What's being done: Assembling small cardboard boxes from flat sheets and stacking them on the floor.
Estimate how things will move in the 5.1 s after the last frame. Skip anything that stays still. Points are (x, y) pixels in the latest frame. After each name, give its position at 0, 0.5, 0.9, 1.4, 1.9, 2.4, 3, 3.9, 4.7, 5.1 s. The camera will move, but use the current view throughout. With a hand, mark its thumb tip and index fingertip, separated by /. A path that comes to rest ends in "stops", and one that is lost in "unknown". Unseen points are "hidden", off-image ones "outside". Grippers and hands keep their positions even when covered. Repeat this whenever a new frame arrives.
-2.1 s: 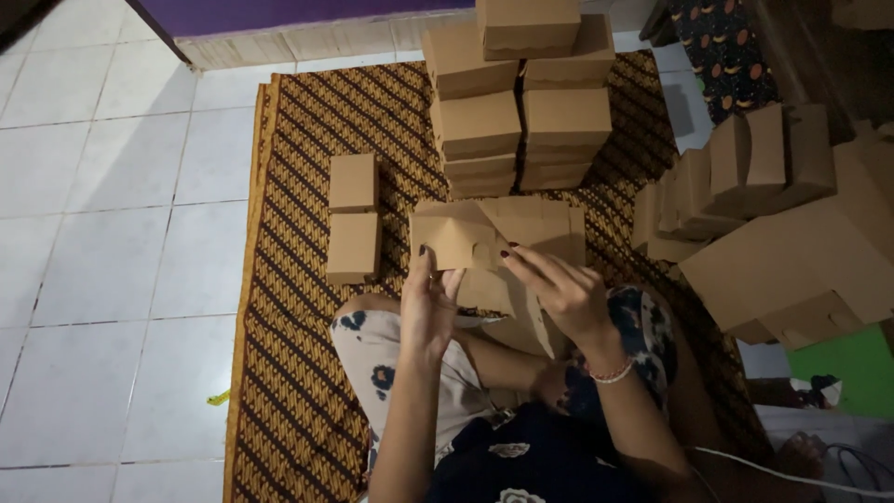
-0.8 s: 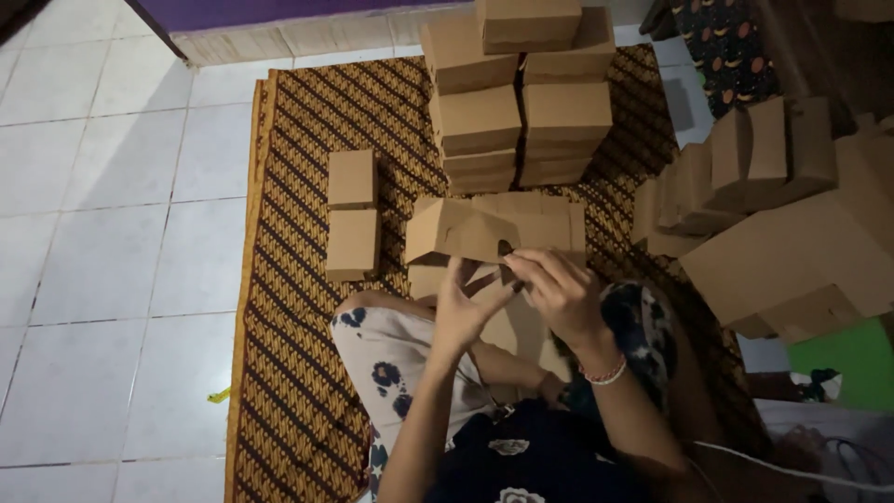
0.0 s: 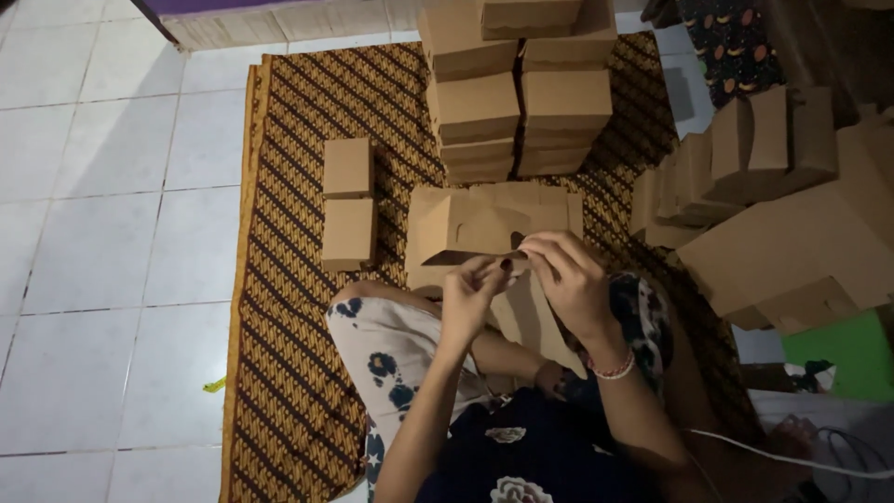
brown cardboard box with scalloped lid: (478, 245) (482, 246) (485, 244) (481, 247) (462, 250) (468, 259) (469, 278) (498, 244) (487, 276) (488, 270)
left hand: (510, 267)/(505, 258) (508, 266)/(501, 248) (510, 270)/(501, 248) (501, 264)/(492, 246) (459, 247)/(443, 279) (471, 247)/(453, 241) (531, 304)/(497, 291) (530, 280)/(541, 279) (527, 259)/(543, 264) (519, 262)/(529, 263)
right hand: (525, 245)/(521, 246) (526, 244)/(522, 243) (524, 248)/(520, 247) (519, 257)/(506, 246) (506, 301)/(512, 248) (516, 269)/(519, 272) (508, 262)/(510, 274) (536, 246)/(541, 248) (538, 247)/(548, 251) (532, 250)/(539, 251)

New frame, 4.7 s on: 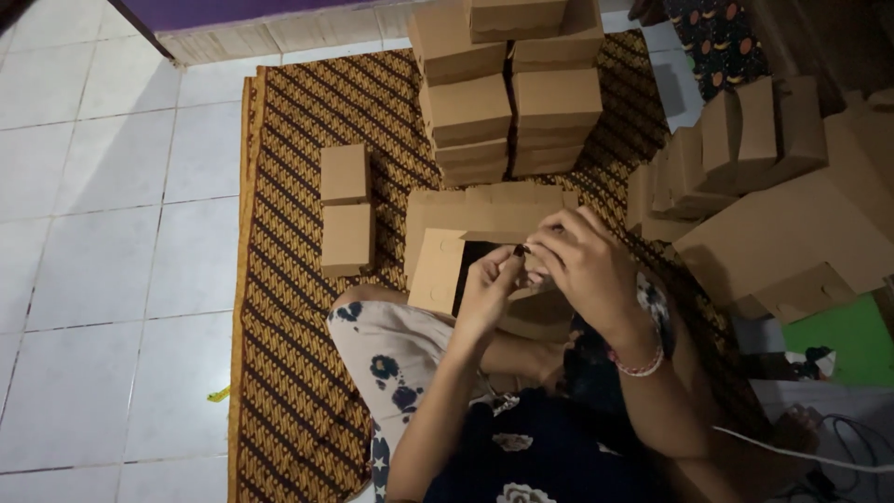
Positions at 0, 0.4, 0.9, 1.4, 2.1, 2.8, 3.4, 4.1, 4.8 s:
brown cardboard box with scalloped lid: (482, 272) (482, 267) (483, 264) (482, 260) (494, 252) (494, 255) (509, 262) (498, 252) (494, 256)
left hand: (521, 254)/(537, 260) (513, 258)/(524, 259) (516, 254)/(527, 263) (509, 250)/(510, 273) (424, 246)/(422, 264) (402, 248)/(433, 253) (519, 255)/(513, 272) (511, 269)/(507, 248) (532, 271)/(527, 247)
right hand: (531, 242)/(541, 245) (525, 245)/(532, 246) (528, 248)/(529, 239) (526, 255)/(531, 246) (579, 253)/(608, 202) (566, 232)/(580, 237) (559, 242)/(562, 241) (554, 237)/(558, 239) (547, 247)/(553, 247)

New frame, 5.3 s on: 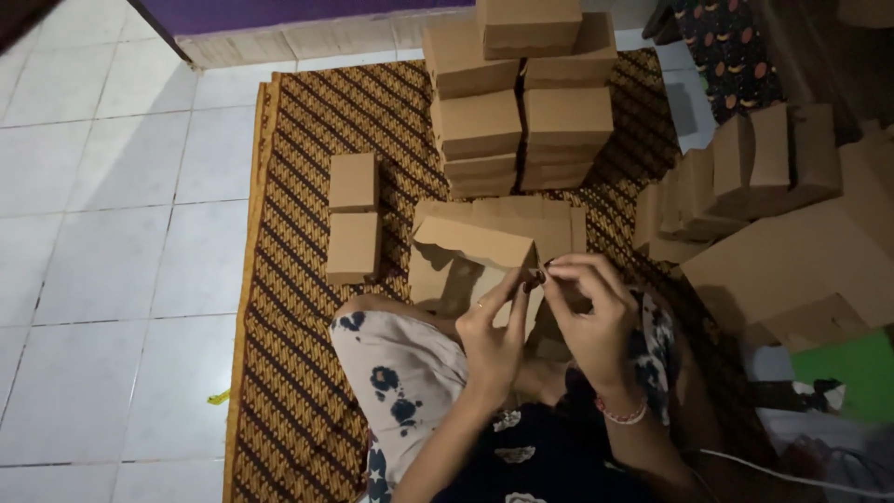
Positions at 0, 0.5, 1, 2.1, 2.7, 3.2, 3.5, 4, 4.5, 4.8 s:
brown cardboard box with scalloped lid: (486, 271) (491, 272) (490, 269) (507, 254) (477, 285) (464, 281) (465, 277) (493, 271) (499, 274) (517, 256)
left hand: (524, 289)/(515, 263) (547, 321)/(525, 267) (533, 302)/(540, 260) (462, 326)/(457, 321) (465, 305)/(459, 294) (434, 296)/(436, 272) (441, 292)/(437, 277) (426, 278)/(414, 257) (426, 272)/(433, 282) (389, 297)/(431, 262)
right hand: (545, 273)/(546, 272) (544, 280)/(545, 266) (550, 269)/(555, 226) (606, 241)/(623, 198) (556, 290)/(543, 264) (538, 291)/(507, 278) (508, 327)/(496, 276) (519, 312)/(545, 270) (529, 314)/(544, 278) (548, 295)/(559, 274)

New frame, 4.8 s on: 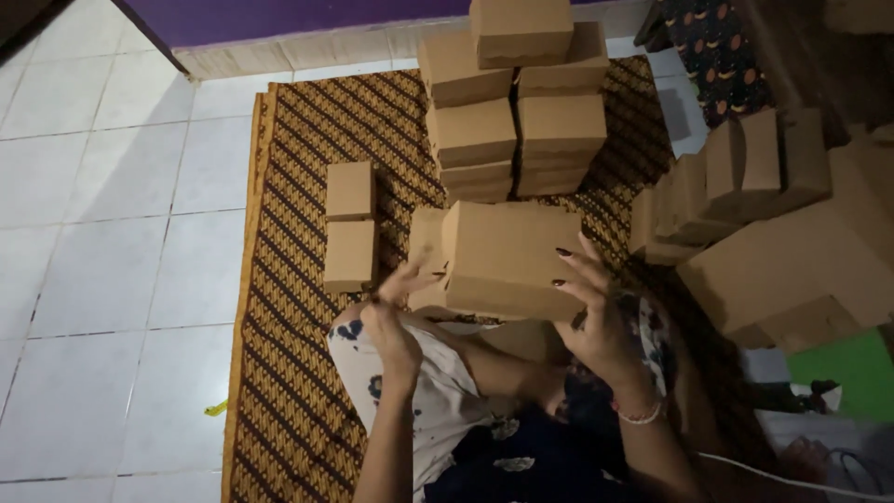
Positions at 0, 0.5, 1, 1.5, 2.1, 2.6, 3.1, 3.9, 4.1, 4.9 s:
brown cardboard box with scalloped lid: (511, 260) (480, 273) (541, 230) outside outside (530, 3) (527, 6) (536, 9) stops
left hand: (384, 302)/(426, 266) (443, 295)/(416, 248) (456, 325)/(449, 284) (467, 329)/(459, 318) stops
right hand: (543, 298)/(553, 277) (510, 337)/(531, 283) (596, 251)/(609, 224) outside outside outside outside/(597, 5) (508, 72)/(590, 50) (587, 58)/(626, 39) (427, 104)/(398, 69)

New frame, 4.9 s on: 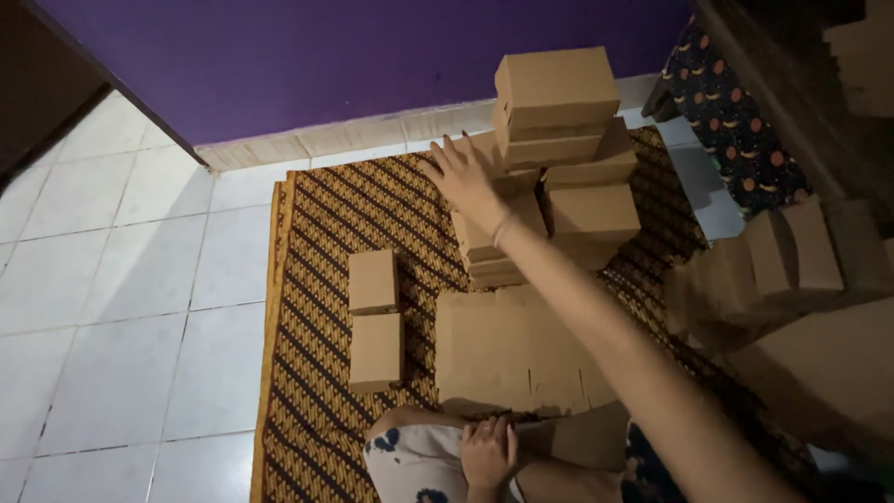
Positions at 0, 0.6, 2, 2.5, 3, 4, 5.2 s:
flat die-cut cardboard sheet: (520, 352) (520, 352) (520, 352) (520, 352) (539, 358) (554, 373) (503, 485)
left hand: (509, 427)/(504, 417) (505, 422)/(500, 415) (504, 431)/(497, 418) (524, 455)/(518, 446) (518, 496)/(517, 474) outside/(558, 479) outside/(468, 462)
right hand: (453, 187)/(422, 156) (460, 196)/(424, 145) (568, 420)/(568, 370) (591, 391)/(617, 363) (592, 357)/(617, 349) (617, 364)/(622, 334) outside/(588, 466)

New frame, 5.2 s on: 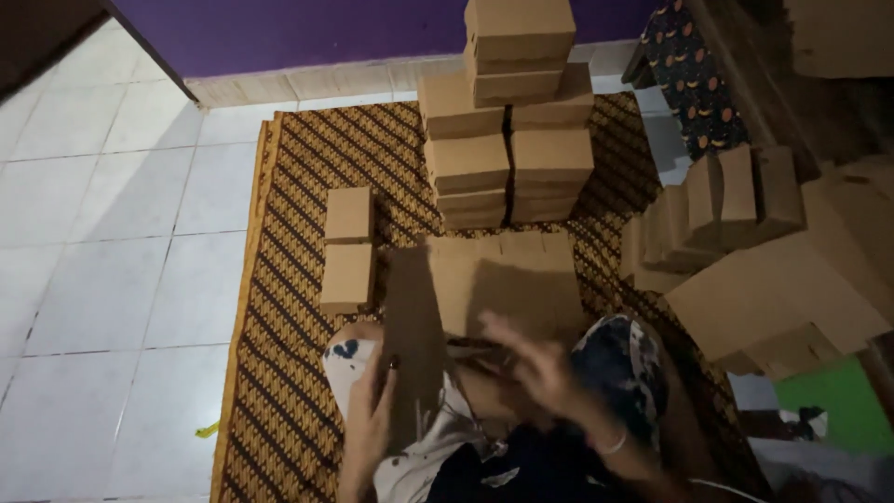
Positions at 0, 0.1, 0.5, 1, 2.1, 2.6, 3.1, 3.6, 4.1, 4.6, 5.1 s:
flat die-cut cardboard sheet: (412, 335) (420, 331) (495, 341) (480, 327) (463, 293) (461, 300) (467, 298) (465, 298) (466, 294) (495, 320) (530, 301)
left hand: (396, 373)/(395, 339) (396, 381)/(407, 343) (423, 392)/(449, 349) (453, 349)/(453, 363) (507, 353)/(509, 320) (514, 347)/(509, 331) (507, 355)/(509, 322) (508, 351)/(505, 326) (514, 357)/(512, 313) (453, 349)/(471, 335) (471, 347)/(470, 326)
right hand: (509, 365)/(485, 326) (538, 327)/(524, 283) (546, 304)/(547, 298) (531, 323)/(535, 324) (536, 320)/(548, 316) (532, 325)/(543, 323) (537, 323)/(550, 326) (526, 331)/(536, 334) (516, 332)/(535, 311) (586, 307)/(591, 302) (615, 295)/(623, 277)

